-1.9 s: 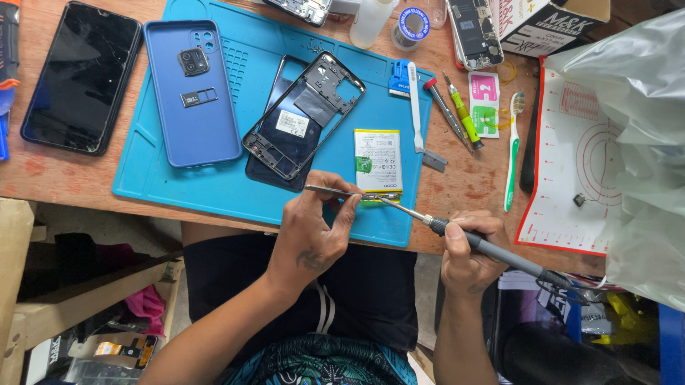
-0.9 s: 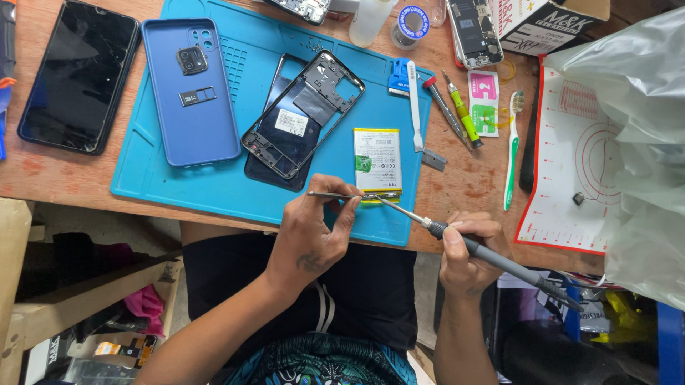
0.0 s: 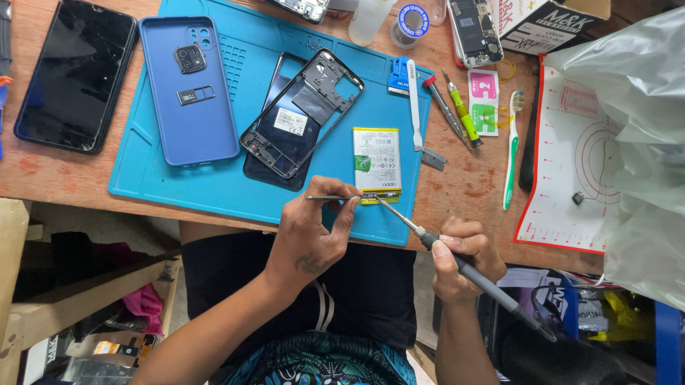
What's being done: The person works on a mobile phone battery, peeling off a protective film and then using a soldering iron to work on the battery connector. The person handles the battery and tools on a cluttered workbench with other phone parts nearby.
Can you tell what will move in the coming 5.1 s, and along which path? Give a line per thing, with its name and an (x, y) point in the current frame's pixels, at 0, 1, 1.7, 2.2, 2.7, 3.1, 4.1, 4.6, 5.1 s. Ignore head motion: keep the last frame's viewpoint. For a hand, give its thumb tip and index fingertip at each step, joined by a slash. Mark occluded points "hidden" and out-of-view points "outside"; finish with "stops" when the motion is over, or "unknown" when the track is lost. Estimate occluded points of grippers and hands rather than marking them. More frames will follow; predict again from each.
grey soldering iron: (464, 267) (505, 240) (475, 253) (473, 253) (468, 261) stops
right hand: (439, 241)/(450, 247) (522, 257)/(517, 230) (443, 235)/(456, 233) (440, 234)/(455, 235) (437, 238)/(451, 240) stops

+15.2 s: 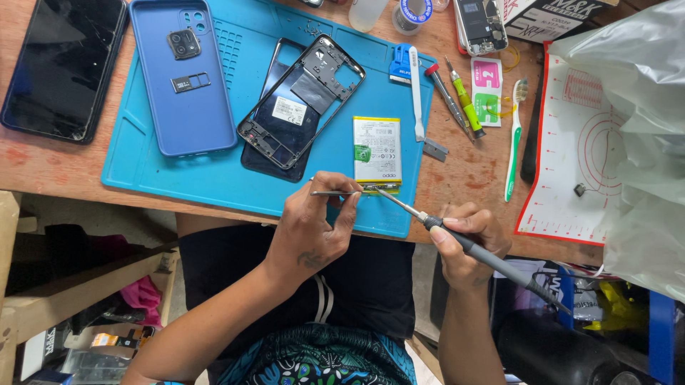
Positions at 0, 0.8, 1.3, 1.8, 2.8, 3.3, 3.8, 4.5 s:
metal tweezers: (340, 192) (336, 191) (338, 190) (338, 188) (336, 187) (338, 190) (339, 190) (306, 184)
left hand: (358, 197)/(344, 188) (357, 194)/(342, 186) (358, 196)/(343, 187) (358, 193)/(343, 185) (354, 192)/(339, 181) (357, 195)/(342, 185) (357, 196)/(343, 184) (325, 187)/(310, 176)
right hand: (437, 228)/(452, 227) (437, 228)/(453, 228) (461, 235)/(475, 229) stops

